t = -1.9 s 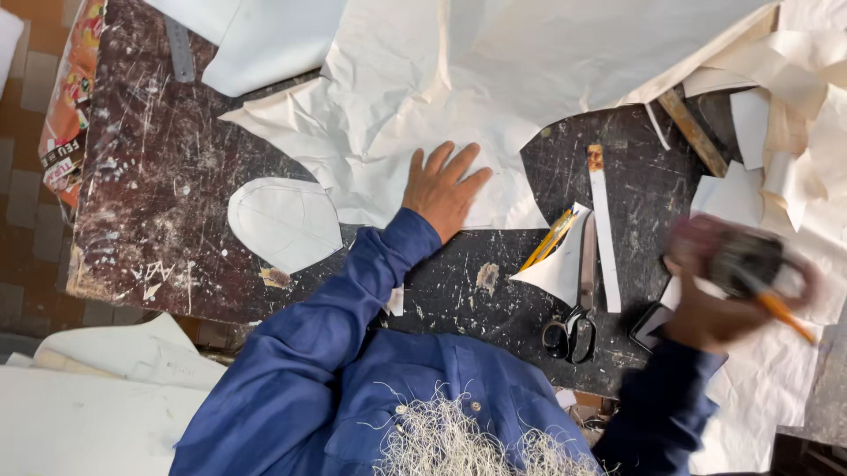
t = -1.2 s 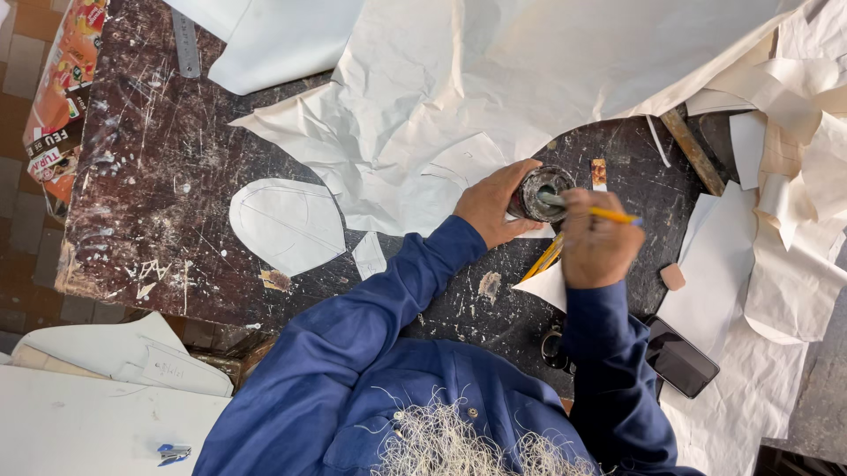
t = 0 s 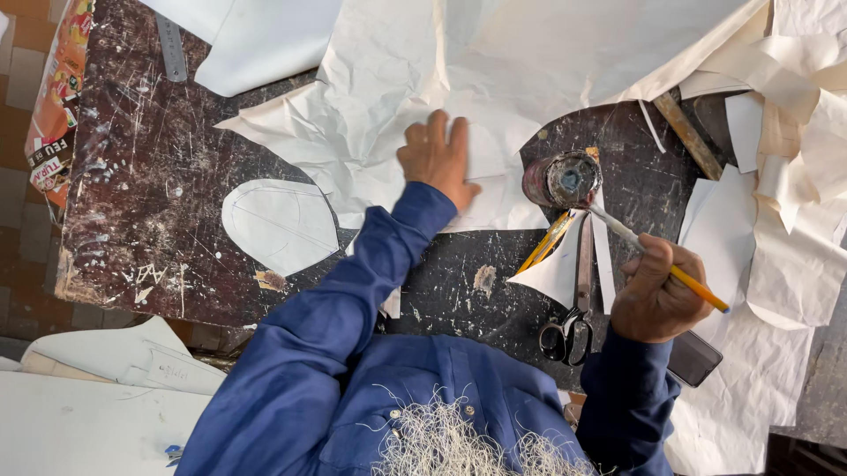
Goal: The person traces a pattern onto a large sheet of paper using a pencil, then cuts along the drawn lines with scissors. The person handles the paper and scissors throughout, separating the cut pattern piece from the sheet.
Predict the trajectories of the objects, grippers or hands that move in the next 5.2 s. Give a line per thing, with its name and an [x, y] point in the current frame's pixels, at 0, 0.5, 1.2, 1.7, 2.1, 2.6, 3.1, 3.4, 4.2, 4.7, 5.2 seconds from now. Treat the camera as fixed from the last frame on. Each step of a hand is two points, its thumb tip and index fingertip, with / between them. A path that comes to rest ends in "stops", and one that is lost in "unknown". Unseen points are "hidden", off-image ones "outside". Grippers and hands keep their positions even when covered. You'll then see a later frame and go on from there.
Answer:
glue brush with orange handle: [655, 257] [652, 243] [503, 189] [614, 229] [617, 198] [750, 209] stops
wide U-notched paper pattern piece: [476, 159] [479, 167] [456, 176] [457, 173] [463, 163] [467, 161] [461, 155] [462, 160] hidden hidden hidden
two yellow pens taped together: [548, 241] [548, 241] [548, 241] [548, 241] [548, 241] [548, 241] [548, 241] [548, 241] [548, 241] [548, 254] [509, 260]
left hand: [475, 189]/[463, 128] [447, 190]/[463, 177] [425, 216]/[431, 209] [429, 213]/[429, 205] [440, 152]/[432, 146] [448, 146]/[440, 141] [472, 201]/[489, 164] [477, 209]/[494, 163] [497, 199]/[510, 142] [500, 224]/[503, 147] [492, 214]/[507, 146]
right hand: [665, 240]/[645, 246] [678, 240]/[652, 238] [487, 179]/[488, 186] [603, 218]/[596, 214] [606, 197]/[637, 189] [491, 210]/[487, 188] [486, 211]/[488, 188] [577, 218]/[630, 206] [656, 231]/[700, 228] [576, 249]/[558, 235] [527, 251]/[504, 219]

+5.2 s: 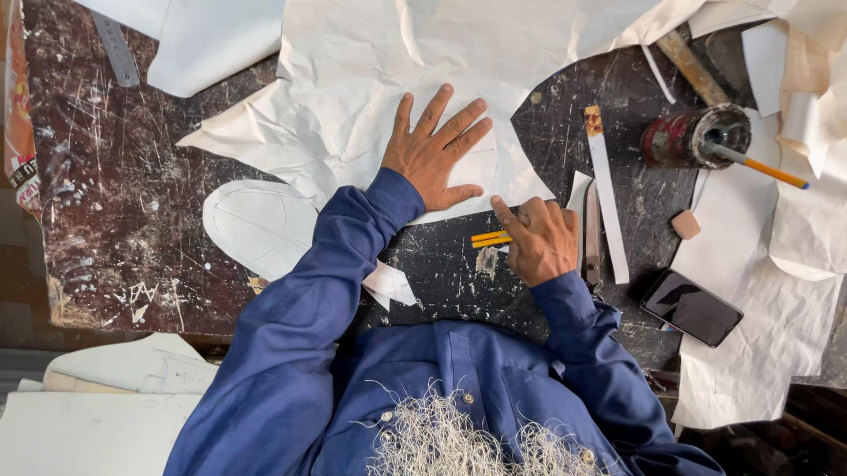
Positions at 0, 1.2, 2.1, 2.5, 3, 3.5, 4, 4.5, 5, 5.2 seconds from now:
red glue can: [695, 139] [695, 139] [695, 139] [729, 139] [736, 131] [707, 138] stops
glue brush with orange handle: [757, 165] [757, 165] [778, 174] [842, 179] [803, 166] [753, 228] [628, 252] [615, 262] [758, 290] [746, 246]
long curved paper pattern strip: [388, 282] [388, 282] [388, 282] [388, 282] [388, 282] [388, 282] [360, 298] [354, 303] [354, 289] [352, 285]
two yellow pens taped together: [503, 238] [500, 245] [552, 226] stops
left hand: [479, 194]/[487, 120] [501, 183]/[494, 119] [546, 249]/[564, 190] [763, 186]/[789, 61] [731, 159]/[782, 52] [389, 180]/[378, 173] [355, 285]/[335, 276] [356, 287]/[322, 265] [359, 277]/[341, 269] [350, 274]/[339, 275]
right hand: [519, 229]/[492, 199] [520, 239]/[493, 210] [750, 160]/[779, 152] outside [813, 204]/[784, 214] [801, 248]/[789, 254] [690, 261]/[656, 279] [666, 274]/[646, 292] [745, 268]/[729, 250] [744, 273]/[731, 251]

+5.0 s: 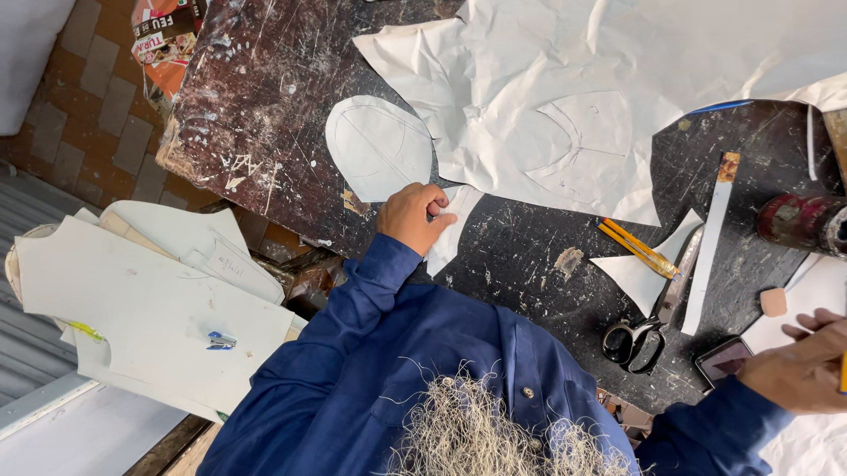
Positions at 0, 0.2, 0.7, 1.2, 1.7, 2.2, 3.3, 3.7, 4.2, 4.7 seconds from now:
glue brush with orange handle: [842, 364] [845, 317] [842, 259] [844, 300] outside outside outside outside stops
long curved paper pattern strip: [451, 225] [456, 218] [449, 227] [480, 207] [595, 63] [616, 53] [604, 57] [602, 57] [595, 61] [594, 65]
left hand: [453, 219]/[440, 205] [452, 211]/[440, 208] [444, 207]/[433, 201] [478, 194]/[476, 181] [595, 44]/[592, 21] [620, 41]/[618, 16] [613, 52]/[630, 29] [611, 53]/[628, 33] [607, 57]/[623, 38] [610, 60]/[623, 39]
right hand: [838, 337]/[822, 319] [838, 340]/[825, 319] [840, 331]/[807, 318] outside/[808, 346] outside/[828, 332] outside/[833, 332] outside outside outside outside

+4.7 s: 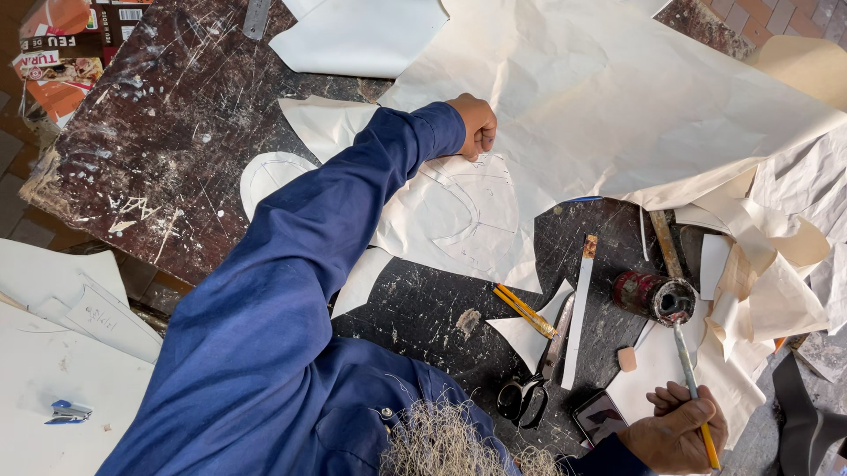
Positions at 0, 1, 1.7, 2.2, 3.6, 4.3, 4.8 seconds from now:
glue brush with orange handle: [695, 393] [625, 352] [481, 261] [433, 224] [630, 344] [625, 347] [621, 367]
long curved paper pattern strip: [463, 169] [472, 165] [401, 207] [397, 201] [337, 188] [341, 183] [345, 176]
left hand: [479, 165]/[489, 151] [478, 155]/[492, 140] [378, 226]/[385, 226] [382, 226]/[383, 220] [360, 180]/[348, 142] [363, 209]/[339, 141] [339, 245]/[338, 210]
right hand: [708, 406]/[695, 396] [653, 365]/[635, 359] [495, 264]/[487, 256] [432, 216]/[431, 217] [649, 352]/[629, 350] [644, 356]/[624, 355] [639, 375]/[620, 371]

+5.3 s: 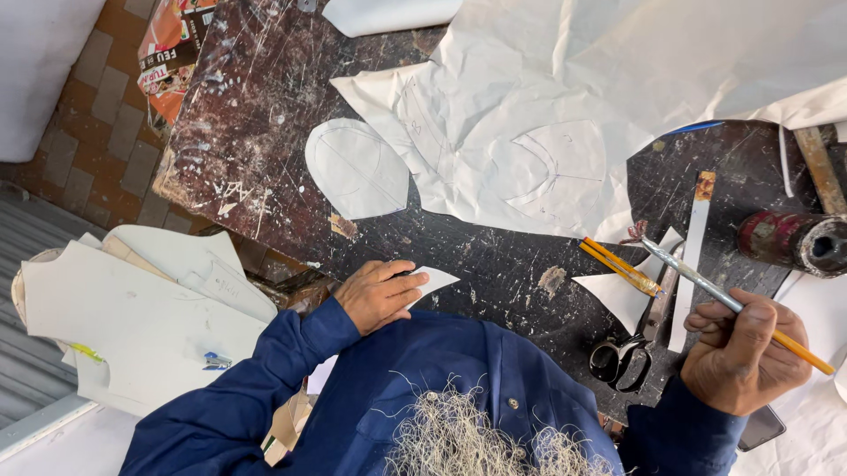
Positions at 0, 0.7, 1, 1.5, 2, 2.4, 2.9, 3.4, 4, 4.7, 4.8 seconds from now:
glue brush with orange handle: [731, 303] [496, 271] [510, 267] [623, 298] [646, 309] [647, 300] [646, 297] [729, 324] outside stops
short curved paper pattern strip: [429, 282] [452, 258] [453, 258] [462, 255] [505, 148] [512, 68] [523, 77] [518, 71] [513, 63] stops
two yellow pens taped together: [621, 266] [621, 266] [621, 266] [621, 266] [621, 266] [621, 266] [621, 266] [621, 266] [621, 266] [694, 261] [673, 246]
left hand: [408, 320]/[421, 292] [435, 317]/[436, 280] [435, 300]/[438, 282] [441, 282]/[437, 274] [485, 128]/[486, 124] [482, 44]/[474, 45] [523, 134]/[525, 57] [538, 146]/[549, 69] [485, 172]/[481, 164] [595, 195]/[613, 157] [587, 195]/[612, 158]
right hand: [762, 308]/[729, 312] [495, 278]/[493, 270] [498, 274]/[499, 267] [638, 303]/[623, 299] [675, 310]/[655, 307] [682, 296]/[661, 294] [681, 292]/[659, 289] [786, 333]/[760, 326] [815, 284]/[820, 294] [664, 231]/[662, 233] [662, 224]/[656, 215]

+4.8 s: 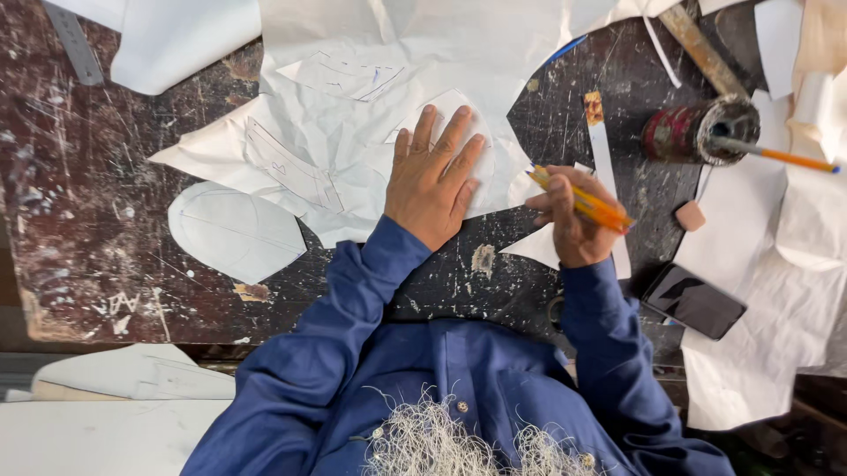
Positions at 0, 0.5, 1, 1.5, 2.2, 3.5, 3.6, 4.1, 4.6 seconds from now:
two yellow pens taped together: [580, 200] [567, 216] [547, 116] [445, 72] [448, 73] [489, 52] [499, 52] [499, 52] [515, 51]
left hand: [476, 180]/[483, 134] [488, 185]/[499, 132] [480, 180]/[467, 124] [474, 165]/[459, 112] [475, 169]/[459, 115] stops
right hand: [561, 181]/[554, 170] [547, 197]/[546, 186] [502, 117]/[501, 106] [406, 94]/[408, 85] [408, 88]/[408, 80] [439, 64]/[444, 60] [447, 61]/[452, 60] [450, 60]/[454, 57] [464, 56]/[469, 51]

